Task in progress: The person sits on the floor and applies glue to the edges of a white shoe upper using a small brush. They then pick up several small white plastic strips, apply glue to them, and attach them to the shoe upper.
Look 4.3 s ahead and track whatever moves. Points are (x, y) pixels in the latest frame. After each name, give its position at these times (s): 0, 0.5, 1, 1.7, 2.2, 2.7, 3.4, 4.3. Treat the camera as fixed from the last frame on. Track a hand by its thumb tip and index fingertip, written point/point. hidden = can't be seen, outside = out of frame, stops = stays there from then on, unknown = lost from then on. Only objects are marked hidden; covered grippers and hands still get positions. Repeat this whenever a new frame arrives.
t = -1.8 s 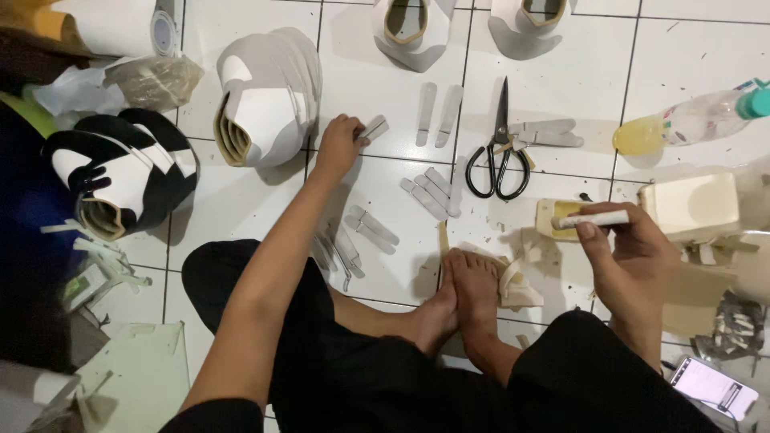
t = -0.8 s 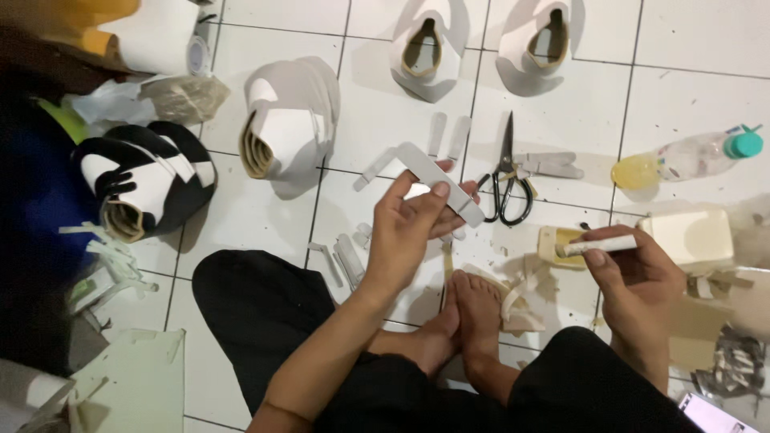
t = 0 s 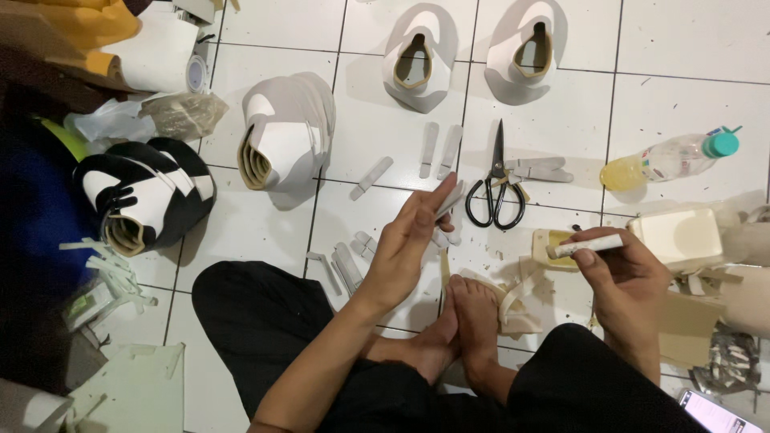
white glue brush: (586, 245) (600, 244) (522, 245) (522, 239) (520, 245) (689, 231) (546, 244) (503, 248)
pale grey strip: (449, 201) (455, 242) (480, 261) (478, 264) (479, 268) (465, 247) (464, 197) (464, 206)
left hand: (427, 217)/(451, 184) (470, 244)/(442, 256) (490, 266)/(497, 240) (486, 268)/(493, 243) (490, 272)/(498, 250) (463, 235)/(460, 230) (480, 229)/(490, 211) (485, 235)/(486, 247)
right hand: (578, 256)/(581, 244) (590, 254)/(594, 242) (511, 253)/(518, 239) (516, 247)/(514, 236) (512, 253)/(512, 243) (688, 237)/(691, 228) (532, 251)/(541, 240) (499, 258)/(494, 243)

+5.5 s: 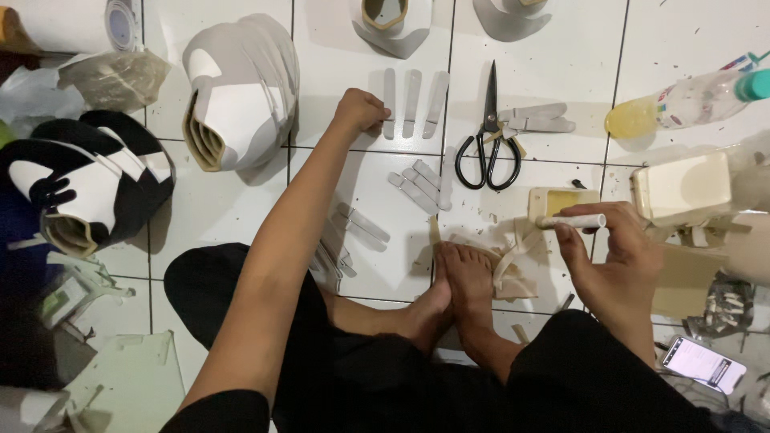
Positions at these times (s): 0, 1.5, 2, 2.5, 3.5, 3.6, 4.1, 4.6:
white glue brush: (571, 221) (573, 221) (547, 235) (543, 241) (479, 243) (479, 245) (480, 248) (495, 255)
pale grey strip: hidden (390, 185) (411, 203) (432, 205) stops
left hand: (392, 119)/(388, 120) (398, 198)/(415, 177) (417, 221)/(431, 206) (446, 232)/(455, 206) (457, 224)/(456, 203) (451, 227)/(449, 205) (457, 229)/(456, 209) (450, 226)/(448, 207)
right hand: (559, 227)/(568, 224) (563, 226)/(569, 221) (537, 247)/(542, 233) (535, 253)/(539, 238) (473, 248)/(470, 240) (475, 250)/(468, 243) (475, 258)/(472, 251) (490, 268)/(489, 256)

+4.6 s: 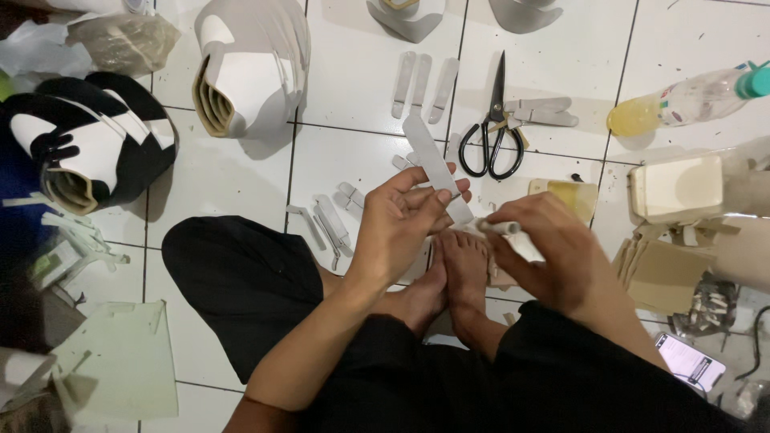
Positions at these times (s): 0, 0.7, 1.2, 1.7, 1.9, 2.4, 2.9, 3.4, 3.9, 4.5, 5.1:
white glue brush: (498, 227) (586, 203) (520, 198) (496, 198) (501, 219) (519, 150) (580, 125) (594, 70) (587, 60) (591, 70) (591, 70)
pale grey strip: (437, 168) (429, 177) (455, 211) (450, 232) (445, 239) (427, 249) (371, 92) (387, 78) (394, 80) stops
left hand: (456, 197)/(455, 180) (431, 176)/(449, 185) (461, 211)/(473, 201) (470, 235)/(465, 210) (460, 239)/(457, 212) (439, 247)/(438, 220) (379, 88)/(373, 89) (387, 74)/(377, 79) (355, 151)/(351, 144) (410, 103)/(418, 124) (453, 105)/(441, 93)
right hand: (493, 241)/(492, 227) (566, 209)/(583, 198) (504, 206)/(517, 193) (484, 203)/(480, 199) (489, 228)/(486, 213) (513, 169)/(515, 161) (576, 133)/(582, 128) (592, 74)/(601, 60) (582, 56)/(605, 40) (445, 248)/(441, 242) (463, 249)/(459, 238)

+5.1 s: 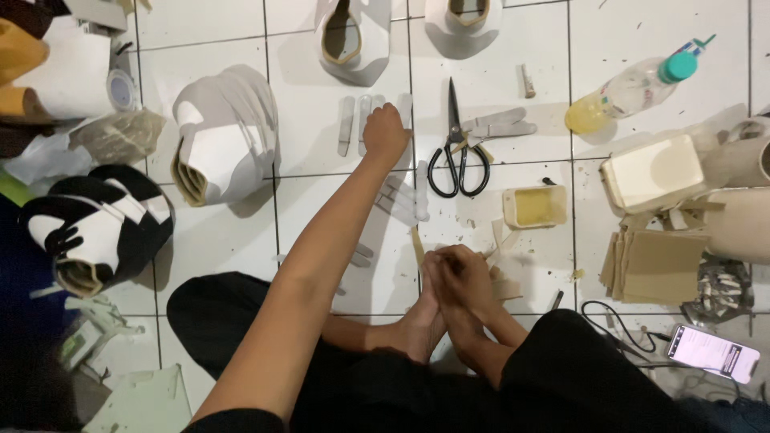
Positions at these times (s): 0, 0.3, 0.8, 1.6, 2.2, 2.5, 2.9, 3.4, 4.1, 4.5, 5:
pale grey strip: (404, 118) (425, 109) (447, 223) (492, 222) (565, 198) (597, 217) (543, 241) (413, 429) (432, 285) (429, 276) (432, 279)
white and grey shoe upper: (351, 38) (351, 38) (351, 38) (351, 38) (351, 38) (345, 31) (312, 47) (348, 284) (371, 233) (368, 258) (375, 267)
left hand: (409, 135)/(396, 127) (422, 135)/(413, 126) (440, 233)/(443, 230) (444, 261)/(433, 219) (340, 107)/(318, 78) (348, 64)/(337, 56) (284, 60)/(289, 39) (307, 244)/(334, 238) (336, 219)/(357, 193) (355, 285)/(364, 238) (372, 294)/(373, 243)
right hand: (442, 270)/(435, 260) (454, 257)/(446, 249) (445, 235)/(444, 216) (489, 231)/(499, 203) (540, 214)/(544, 180) (587, 220)/(589, 213) (549, 249)/(536, 238) (412, 422)/(404, 421) (424, 308)/(425, 292) (422, 295)/(431, 283) (422, 295)/(438, 289)

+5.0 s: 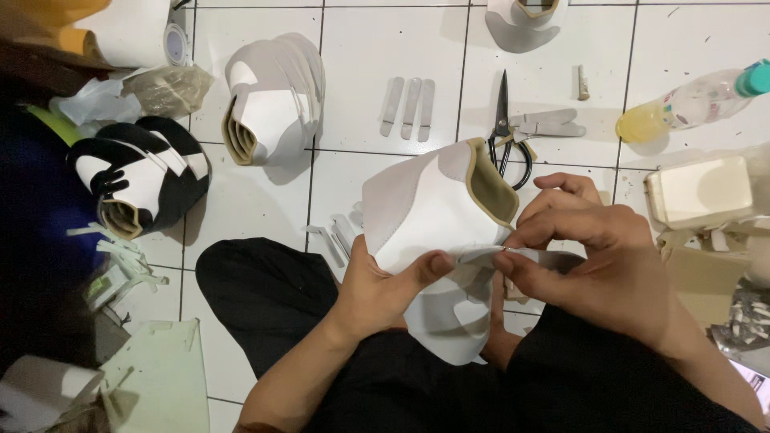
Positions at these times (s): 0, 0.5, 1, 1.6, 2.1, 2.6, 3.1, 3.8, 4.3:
pale grey strip: (508, 256) (511, 261) (512, 265) (511, 255) (490, 251) (405, 258) (344, 226) (333, 233) (330, 227)
white and grey shoe upper: (439, 241) (445, 244) (440, 249) (436, 252) (425, 251) (356, 271) (292, 245) (295, 246) (287, 233)
left hand: (448, 262)/(444, 216) (465, 277)/(453, 221) (457, 269)/(437, 223) (455, 260)/(438, 221) (451, 264)/(440, 234) (381, 296)/(360, 258) (273, 239)/(312, 220) (263, 249)/(306, 226) (261, 249)/(303, 225)
right hand: (494, 271)/(512, 267) (490, 273)/(517, 275) (488, 281)/(509, 277) (497, 278)/(525, 267) (470, 267)/(472, 253) (384, 282)/(398, 270) (431, 129)/(419, 128) (435, 123)/(424, 117) (414, 124)/(403, 119)

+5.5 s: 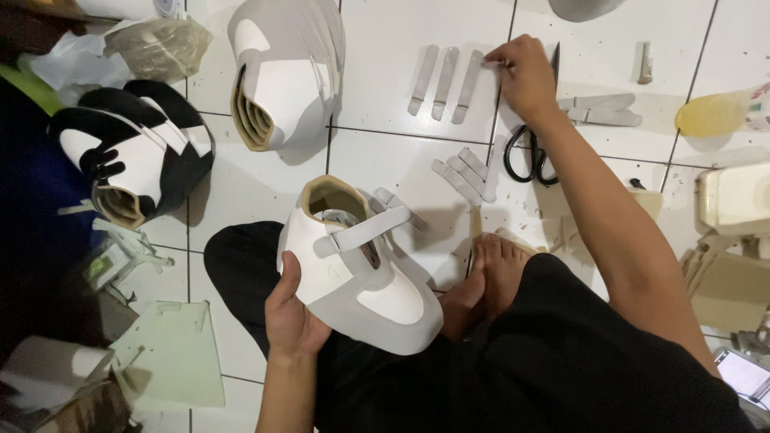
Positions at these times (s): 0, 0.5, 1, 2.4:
pale grey strip: (362, 231) (363, 230) (364, 232) (379, 186)
pale grey strip: (467, 87) (466, 88) (463, 102) (575, 225)
white and grey shoe upper: (356, 267) (357, 268) (357, 270) (379, 229)
left hand: (288, 259)/(329, 228) (288, 259)/(326, 227) (290, 260)/(328, 229) (310, 213)/(340, 186)
right hand: (505, 72)/(487, 68) (466, 110)/(454, 105) (477, 96)/(472, 99) (558, 226)/(519, 188)

